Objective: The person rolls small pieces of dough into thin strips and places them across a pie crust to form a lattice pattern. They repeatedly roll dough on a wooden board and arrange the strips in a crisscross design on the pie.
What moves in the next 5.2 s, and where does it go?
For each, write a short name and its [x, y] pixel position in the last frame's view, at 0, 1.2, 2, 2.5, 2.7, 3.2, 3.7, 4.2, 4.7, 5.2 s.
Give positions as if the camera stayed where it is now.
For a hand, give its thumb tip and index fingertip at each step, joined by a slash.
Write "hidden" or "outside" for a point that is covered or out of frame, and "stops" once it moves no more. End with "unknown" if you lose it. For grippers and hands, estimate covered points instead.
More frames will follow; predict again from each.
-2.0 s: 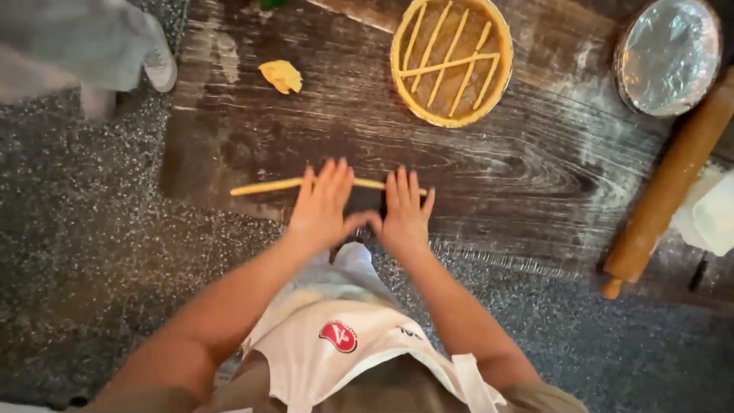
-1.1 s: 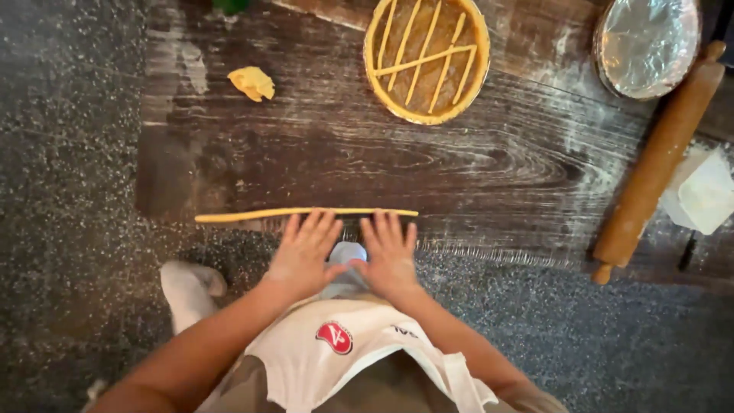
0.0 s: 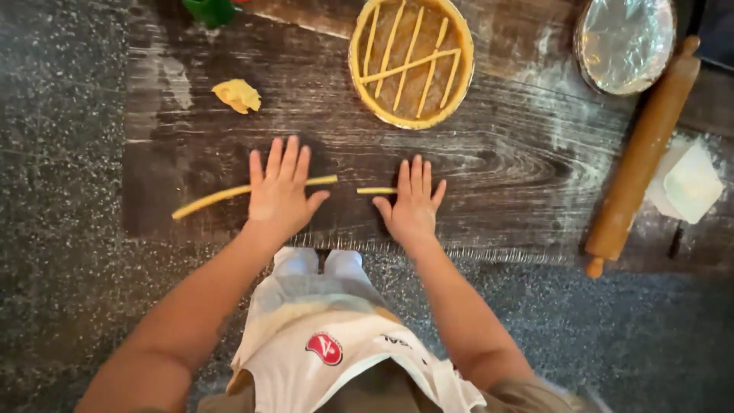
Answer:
long dough strip: [252, 188] [242, 173] stops
short dough strip: [390, 190] [412, 190] [430, 183] [410, 49] [409, 30] [411, 33] [405, 34] [398, 38] [410, 31] [401, 36]
left hand: [332, 204]/[315, 156] [406, 229]/[394, 184] [417, 195]/[424, 185] [369, 60]/[370, 56] [368, 43]/[366, 43] [367, 46]/[367, 44] [364, 45]/[363, 46] [362, 52]/[361, 52] [355, 53]/[357, 52] [357, 71]/[357, 55]
right hand: [375, 204]/[406, 166] [389, 219]/[401, 177] [455, 174]/[450, 169] [455, 32]/[452, 30] [457, 6]/[455, 4] [459, 5]/[457, 4] [450, 9]/[450, 7] [435, 11]/[437, 9] [365, 53]/[365, 45] [433, 38]/[450, 9]

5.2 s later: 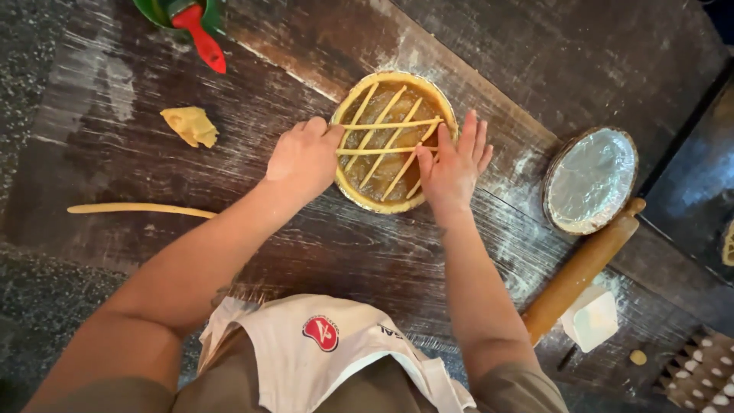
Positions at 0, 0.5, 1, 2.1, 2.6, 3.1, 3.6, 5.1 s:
long dough strip: [170, 209] [170, 209] [169, 206] [344, 267] [349, 257] [343, 254] [324, 282] [353, 259]
left hand: [330, 152]/[335, 136] [171, 126]/[173, 119] [152, 169]/[151, 164] [333, 302]/[334, 262] [355, 301]/[351, 256] [341, 291]/[333, 246] [378, 318]/[390, 293] [330, 264]/[329, 260]
right hand: [415, 147]/[439, 125] [273, 173]/[280, 144] [239, 210]/[241, 188] [372, 311]/[407, 284] [371, 295]/[411, 269] [386, 297]/[424, 274] [406, 315]/[409, 313] [407, 290]/[413, 281]

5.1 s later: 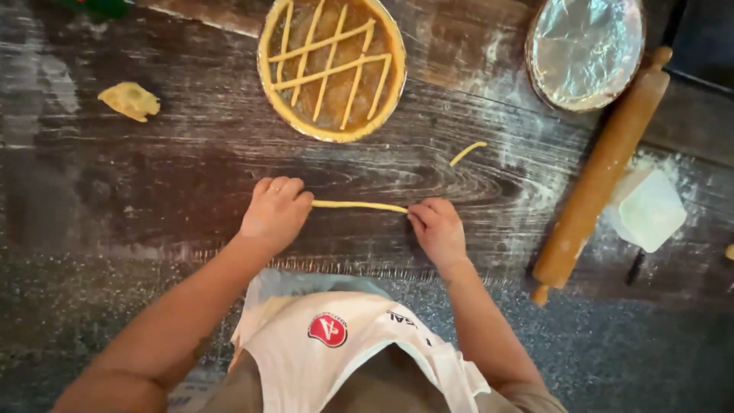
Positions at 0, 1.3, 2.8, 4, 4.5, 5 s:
long dough strip: [344, 204] [352, 193] [276, 23] [259, 148] [343, 222] [352, 218]
left hand: [311, 206]/[309, 203] [344, 228]/[333, 184] [279, 25]/[277, 27] [230, 93]/[242, 89] [308, 240]/[308, 226] [365, 256]/[347, 212]
right hand: [405, 220]/[409, 208] [357, 228]/[383, 183] outside [288, 126]/[267, 136] [372, 234]/[376, 218] [355, 244]/[371, 202]

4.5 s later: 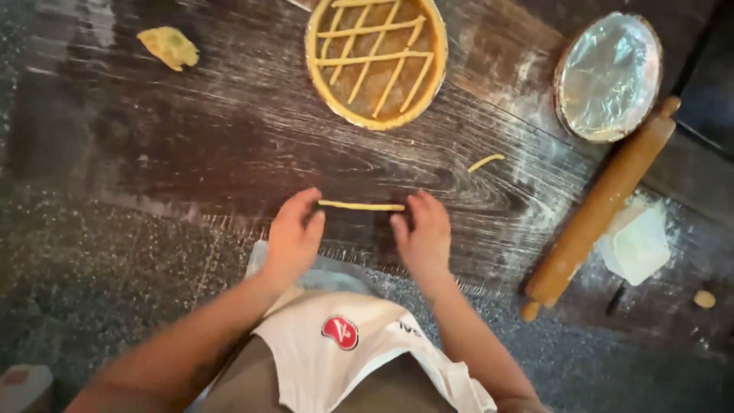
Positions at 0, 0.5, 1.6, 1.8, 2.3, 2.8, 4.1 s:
long dough strip: [360, 206] [374, 208] [379, 229] [365, 228] [364, 234] [397, 152] [362, 73]
left hand: [325, 218]/[326, 204] [380, 242]/[369, 196] [384, 263]/[379, 218] [396, 282]/[395, 232] [400, 266]/[406, 232] [352, 169]/[355, 165] [328, 86]/[324, 90]
right hand: [386, 224]/[392, 209] [368, 230]/[392, 191] [383, 252]/[410, 217] [374, 266]/[393, 226] [414, 244]/[420, 223] [450, 154]/[445, 147] [406, 73]/[405, 70]

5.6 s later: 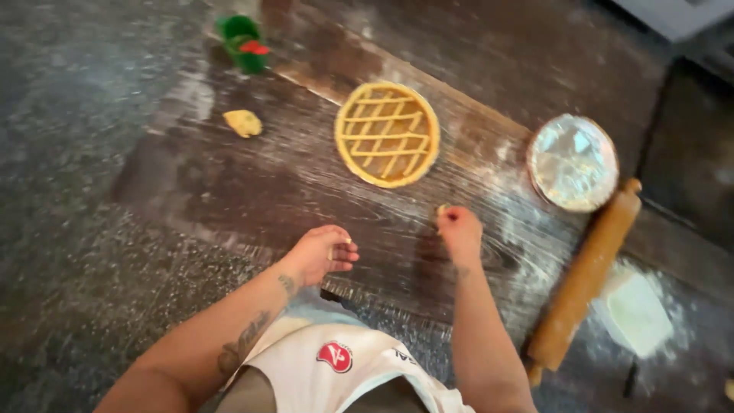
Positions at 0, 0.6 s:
left hand: [347, 239]/[348, 239] [340, 213]/[339, 196]
right hand: [439, 217]/[440, 218] [350, 181]/[322, 187]

